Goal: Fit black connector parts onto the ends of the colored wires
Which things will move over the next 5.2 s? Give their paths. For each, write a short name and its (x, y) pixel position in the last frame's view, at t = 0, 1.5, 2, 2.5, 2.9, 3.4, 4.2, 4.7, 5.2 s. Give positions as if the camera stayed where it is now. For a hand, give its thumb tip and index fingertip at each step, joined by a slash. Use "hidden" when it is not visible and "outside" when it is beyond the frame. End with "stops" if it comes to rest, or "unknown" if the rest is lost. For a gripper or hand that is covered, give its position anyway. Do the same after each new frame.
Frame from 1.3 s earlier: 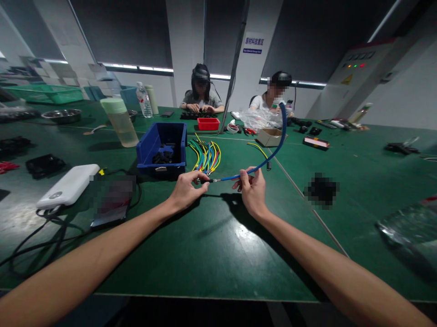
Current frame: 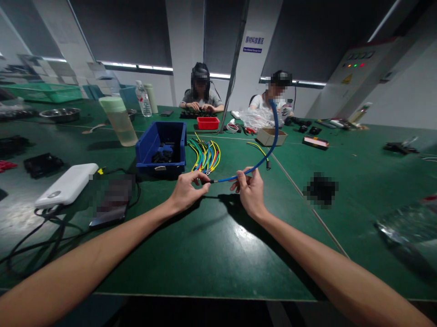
blue wire: (272, 150) (265, 149) (265, 149) (265, 150) (267, 149) (266, 148) (253, 157) (246, 163) (241, 166)
black connector sleeve: (210, 182) (211, 183) (212, 184) (214, 184) (215, 186) (216, 186) (220, 189) (224, 194) (224, 194)
left hand: (209, 184)/(209, 182) (210, 185)/(210, 184) (211, 186)/(212, 184) (212, 188)/(212, 186) (213, 190)/(213, 186) (214, 190)/(214, 187) (218, 191)/(218, 193) (224, 199)/(222, 199) (224, 199)/(222, 199)

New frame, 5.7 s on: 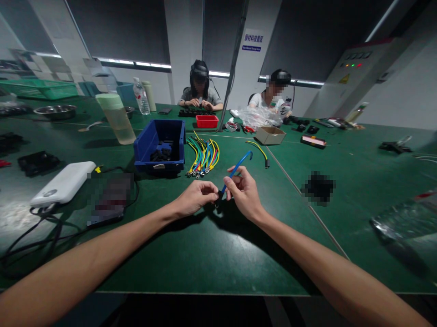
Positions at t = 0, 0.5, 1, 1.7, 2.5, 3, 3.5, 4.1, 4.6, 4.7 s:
blue wire: (238, 164) (235, 165) (231, 161) (239, 155) (243, 157) (243, 151) (234, 141) (233, 147) (245, 144) (247, 144)
black connector sleeve: (221, 193) (221, 193) (219, 191) (217, 187) (216, 181) (219, 183) (220, 185) (225, 183) (234, 173) (236, 172)
left hand: (220, 198)/(218, 197) (220, 198)/(220, 199) (221, 187)/(219, 191) (216, 190)/(215, 193) (212, 185)/(215, 185) (214, 189)/(218, 187) (215, 194)/(218, 193) (212, 188)/(215, 186) (203, 182)/(205, 167) (203, 182)/(205, 166)
right hand: (226, 179)/(228, 173) (225, 180)/(224, 175) (219, 187)/(219, 170) (220, 184)/(224, 174) (220, 184)/(223, 180) (220, 185)/(222, 177) (221, 182)/(221, 168) (224, 179)/(224, 165) (234, 171)/(234, 160) (236, 170)/(236, 159)

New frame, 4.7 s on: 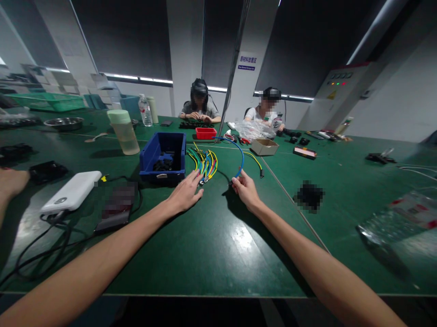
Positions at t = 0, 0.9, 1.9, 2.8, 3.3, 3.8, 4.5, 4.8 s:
blue wire: (242, 155) (257, 162) (265, 158) (265, 159) (266, 159) (268, 162) (264, 162) (262, 161)
black connector sleeve: (233, 181) (249, 176) (253, 179) (258, 177) stops
left hand: (203, 190)/(204, 176) (197, 187)/(202, 178) (197, 187)/(203, 178) (197, 187)/(203, 178) (196, 186)/(203, 179) (195, 186)/(203, 181) (192, 185)/(200, 180) (191, 185)/(199, 180)
right hand: (233, 179)/(233, 169) (250, 174)/(253, 173) (255, 174)/(257, 172) unknown

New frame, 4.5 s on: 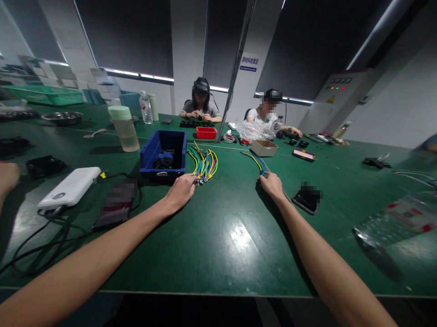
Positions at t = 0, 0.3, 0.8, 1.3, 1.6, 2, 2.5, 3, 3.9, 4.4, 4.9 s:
green wire with yellow tip: hidden hidden hidden hidden hidden (195, 162) (198, 161) (208, 156) (237, 167) stops
left hand: (192, 184)/(201, 180) (191, 184)/(199, 180) (191, 181)/(197, 179) (192, 182)/(195, 180) (190, 183)/(192, 182) (193, 181)/(191, 183) (192, 173)/(191, 173) (195, 177)/(197, 176) (172, 165)/(173, 165) (172, 170)/(173, 169) (174, 168)/(173, 171)
right hand: (262, 177)/(261, 177) (259, 176)/(260, 176) (263, 171)/(262, 171) (244, 176)/(244, 174) (224, 181)/(222, 179) (224, 179)/(221, 176) (223, 180)/(220, 179) (221, 175)/(218, 179) (230, 170)/(230, 177) stops

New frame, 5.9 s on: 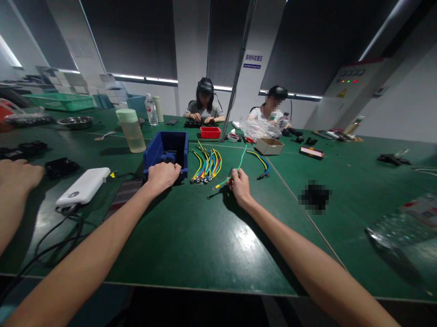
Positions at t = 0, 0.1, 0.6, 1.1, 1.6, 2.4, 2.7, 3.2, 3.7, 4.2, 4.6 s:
black connector sleeve: hidden hidden (178, 166) (179, 162) (193, 176) (203, 182) stops
left hand: (179, 166)/(173, 173) (177, 165)/(172, 171) (181, 167)/(177, 167) (186, 162)/(182, 159) (202, 177)/(196, 177) (208, 187)/(202, 186) (207, 187)/(202, 182) (207, 190)/(202, 188) stops

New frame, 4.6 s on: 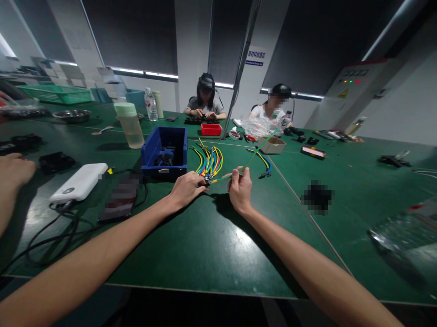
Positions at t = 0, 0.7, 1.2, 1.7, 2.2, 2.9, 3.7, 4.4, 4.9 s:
green wire with yellow tip: (250, 162) (248, 161) (246, 161) (244, 161) (242, 162) (241, 163) (245, 161) (251, 162) (251, 161)
left hand: (208, 189)/(204, 188) (208, 188)/(205, 188) (208, 188)/(205, 188) (207, 188)/(205, 188) (208, 189)/(205, 189) (208, 188)/(205, 187) (209, 187)/(210, 184) (205, 185)/(215, 177) (204, 184)/(214, 178)
right hand: (235, 171)/(235, 173) (233, 172)/(233, 174) (231, 173)/(232, 175) (229, 174)/(231, 175) (228, 175)/(229, 176) (219, 179)/(224, 175) (218, 178)/(226, 176) stops

